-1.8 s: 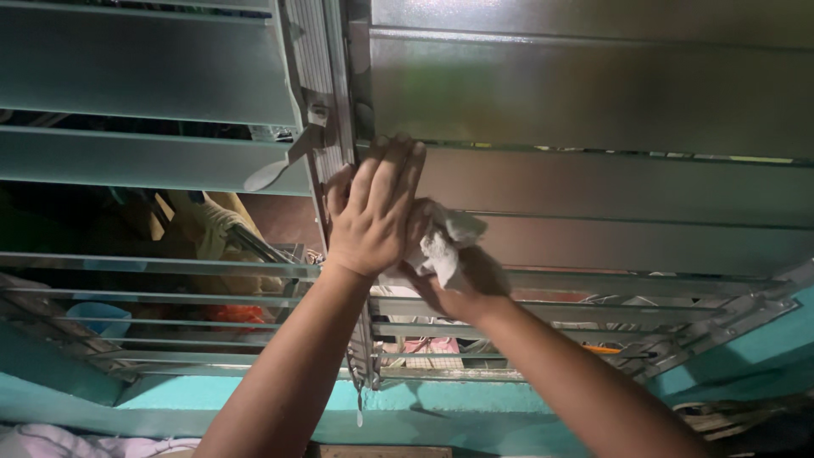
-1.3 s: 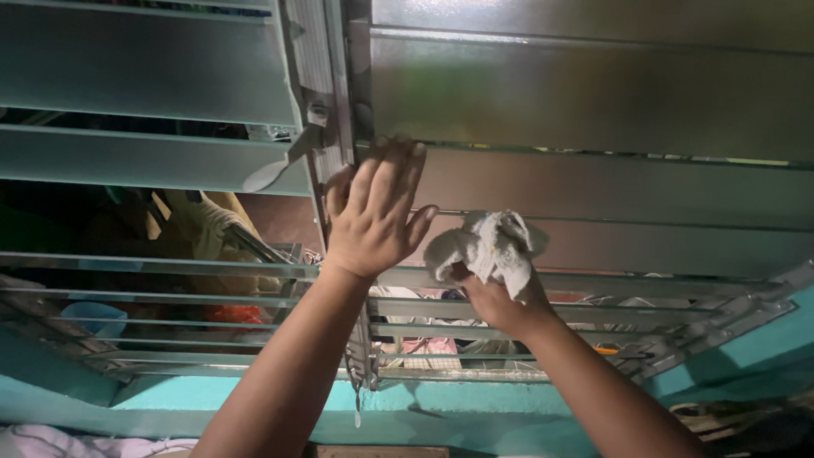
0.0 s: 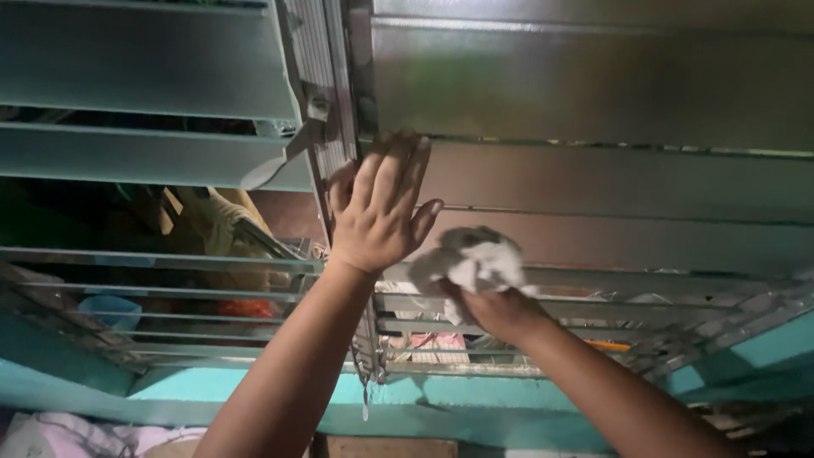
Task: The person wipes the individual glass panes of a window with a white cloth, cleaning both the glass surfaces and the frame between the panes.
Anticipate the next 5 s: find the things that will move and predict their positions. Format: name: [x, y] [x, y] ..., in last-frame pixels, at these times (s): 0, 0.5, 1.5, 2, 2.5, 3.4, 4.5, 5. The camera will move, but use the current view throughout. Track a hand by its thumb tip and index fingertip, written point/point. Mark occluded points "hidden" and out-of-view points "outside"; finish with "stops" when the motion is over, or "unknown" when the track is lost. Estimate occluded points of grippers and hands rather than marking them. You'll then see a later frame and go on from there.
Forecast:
white cloth: [481, 265] [471, 274] [468, 272] [476, 272] [507, 273] [618, 277] [649, 283] [644, 275]
right hand: [461, 290]/[454, 279] [461, 291]/[453, 276] [469, 294]/[457, 274] [473, 295]/[459, 274] [508, 300]/[489, 273] [609, 261]/[639, 265] [659, 271]/[676, 277] [550, 290]/[598, 263]

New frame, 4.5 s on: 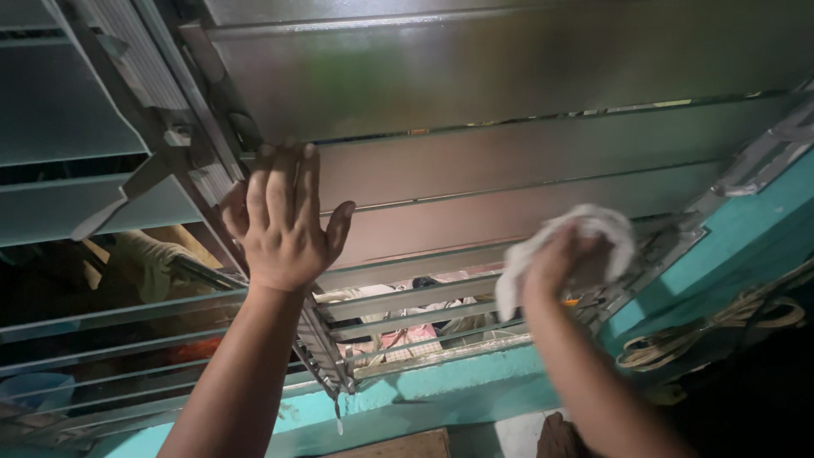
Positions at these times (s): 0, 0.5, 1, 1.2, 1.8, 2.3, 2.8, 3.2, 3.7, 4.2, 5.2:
white cloth: [572, 239] [564, 233] [394, 267] [375, 272] [546, 255] [583, 247] [576, 256] [618, 239] [577, 250] [419, 273] [437, 290]
left hand: [346, 197]/[306, 148] [348, 197]/[306, 149] [348, 196]/[306, 147] [349, 197]/[307, 146] [374, 253]/[338, 208] [368, 307]/[349, 267] [367, 307]/[349, 267] [365, 308]/[350, 269] [368, 306]/[352, 269] [365, 308]/[350, 273] [360, 308]/[360, 268]
right hand: [577, 227]/[595, 228] [488, 266]/[525, 231] [351, 298]/[356, 284] [348, 303]/[344, 281] [496, 267]/[523, 258] [579, 226]/[602, 221] [577, 230]/[586, 230] [650, 211]/[651, 223] [502, 265]/[519, 245] [393, 310]/[388, 295] [407, 322]/[399, 304]

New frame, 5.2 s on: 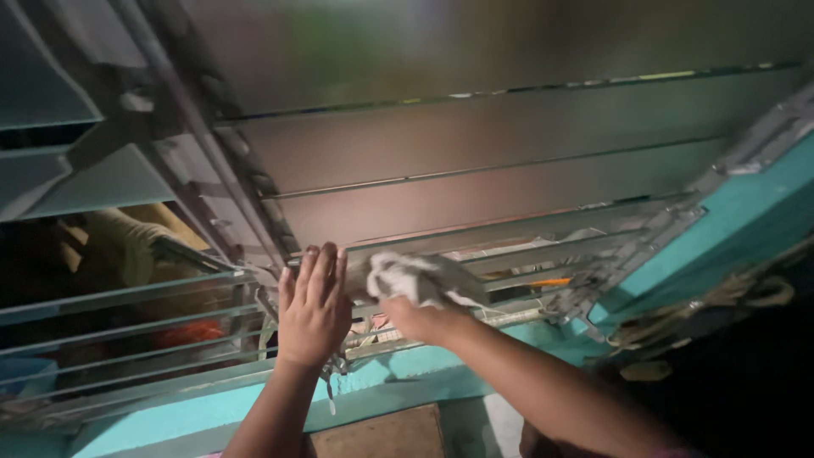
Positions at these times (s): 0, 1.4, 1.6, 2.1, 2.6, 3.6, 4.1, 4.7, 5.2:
white cloth: [420, 276] [543, 262] [512, 260] [391, 280] [420, 268] [594, 235] [597, 224] [384, 222] [487, 214]
left hand: [340, 291]/[342, 251] [335, 293]/[332, 252] [335, 295]/[329, 253] [329, 311]/[324, 265] [343, 293]/[338, 248] [340, 284]/[324, 247] [335, 283]/[320, 246] [333, 281]/[325, 252] [324, 285]/[323, 242]
right hand: [389, 307]/[381, 289] [506, 262]/[529, 241] [492, 289]/[496, 273] [381, 306]/[366, 299] [411, 271]/[392, 255] [556, 190]/[550, 181] [574, 206]/[591, 191] [336, 247]/[322, 213] [460, 211]/[470, 182]

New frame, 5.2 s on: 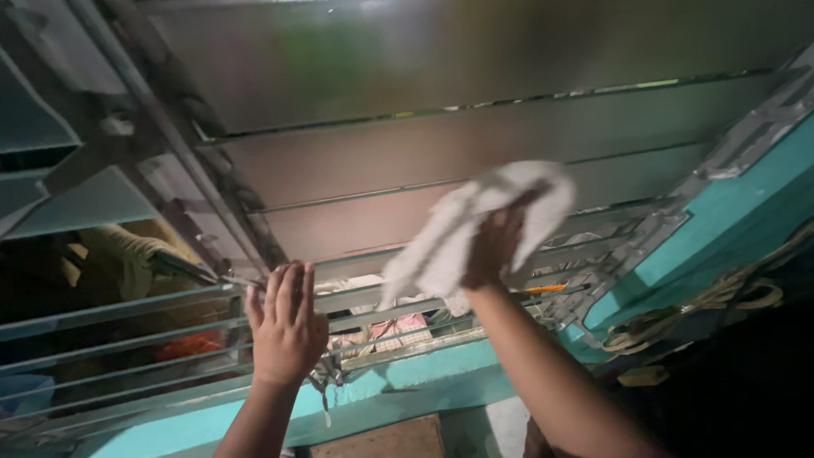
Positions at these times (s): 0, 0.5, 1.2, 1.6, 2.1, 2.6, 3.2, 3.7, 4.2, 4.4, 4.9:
white cloth: [471, 226] [607, 200] [406, 245] [392, 260] [484, 251] [598, 236] [495, 252] [401, 280] [442, 281] [473, 275] [386, 290]
left hand: [309, 308]/[306, 266] [306, 308]/[300, 266] [317, 314]/[310, 271] [319, 311]/[312, 286] [310, 314]/[305, 275] [308, 310]/[302, 273] [312, 315]/[304, 275] [320, 340]/[311, 302] [331, 345]/[314, 298] [331, 347]/[318, 300] [330, 347]/[326, 310]
right hand: [444, 225]/[452, 195] [594, 170]/[599, 165] [370, 276]/[369, 246] [360, 289]/[340, 267] [483, 260]/[468, 237] [583, 230]/[621, 205] [456, 276]/[476, 241] [374, 299]/[360, 282] [429, 290]/[411, 284] [455, 286]/[446, 276] [354, 324]/[344, 318]

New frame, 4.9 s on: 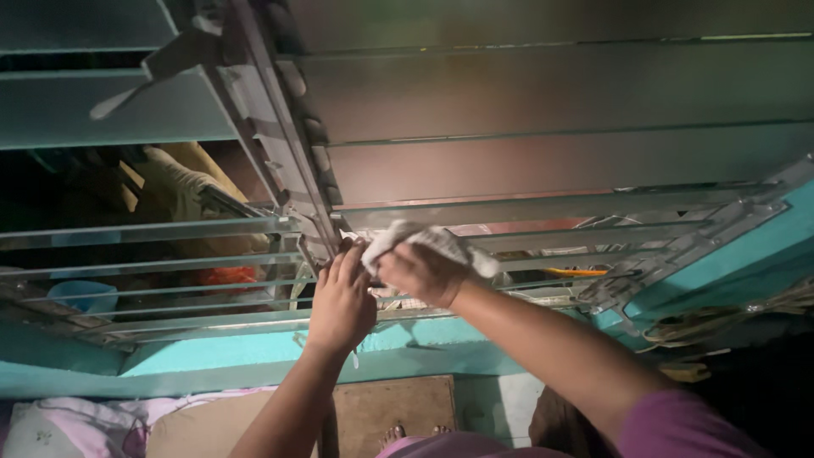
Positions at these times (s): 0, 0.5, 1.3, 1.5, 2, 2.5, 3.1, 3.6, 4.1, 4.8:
white cloth: [427, 247] [451, 271] [572, 261] [607, 261] [535, 268] [532, 268] [543, 265] [506, 275] [450, 284] [411, 296]
left hand: [367, 293]/[368, 257] [366, 292]/[366, 245] [364, 291]/[362, 245] [365, 292]/[362, 245] [367, 292]/[363, 247] [365, 293]/[361, 246] [367, 290]/[364, 245] [369, 293]/[368, 247] [368, 294]/[369, 249] [386, 323]/[369, 268]
right hand: [391, 275]/[383, 267] [439, 292]/[432, 281] [579, 244]/[581, 238] [631, 228]/[629, 228] [547, 238]/[539, 240] [564, 236]/[544, 228] [557, 237]/[543, 232] [523, 246]/[516, 245] [468, 256]/[447, 259] [397, 287]/[380, 262]

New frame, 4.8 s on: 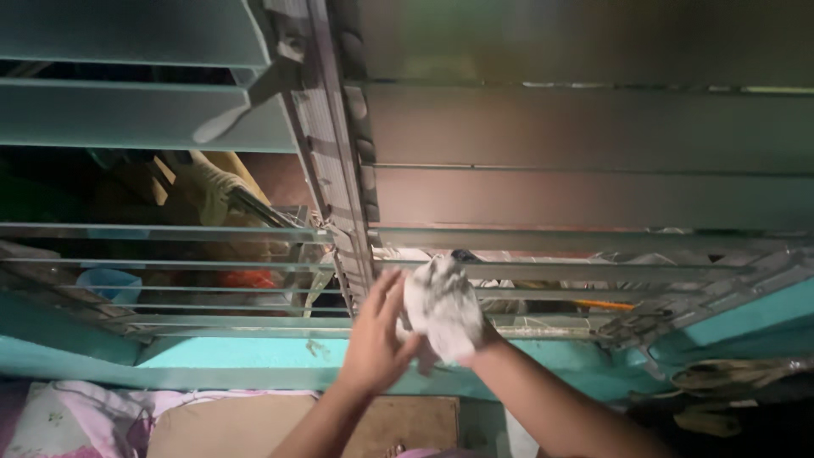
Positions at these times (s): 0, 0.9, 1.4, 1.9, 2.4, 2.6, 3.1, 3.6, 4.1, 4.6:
white cloth: [443, 305] [391, 330] [370, 314] [311, 295] [238, 169] [128, 152] [175, 109] [246, 107] [130, 117] [42, 104]
left hand: [415, 330]/[403, 273] [401, 355]/[392, 313] [387, 340]/[349, 301] [325, 306]/[255, 301] [271, 206]/[198, 174] [222, 175]/[125, 162] [232, 155]/[207, 111] [257, 158]/[246, 111] [167, 135]/[108, 87] [102, 117]/[22, 79]
right hand: [430, 295]/[413, 267] [422, 309]/[395, 317] [416, 352]/[377, 333] [452, 317]/[431, 295] [318, 272]/[284, 215] [311, 232]/[294, 198] [247, 142]/[242, 60] [244, 97]/[273, 43] [270, 83]/[304, 54] [283, 82]/[318, 47]

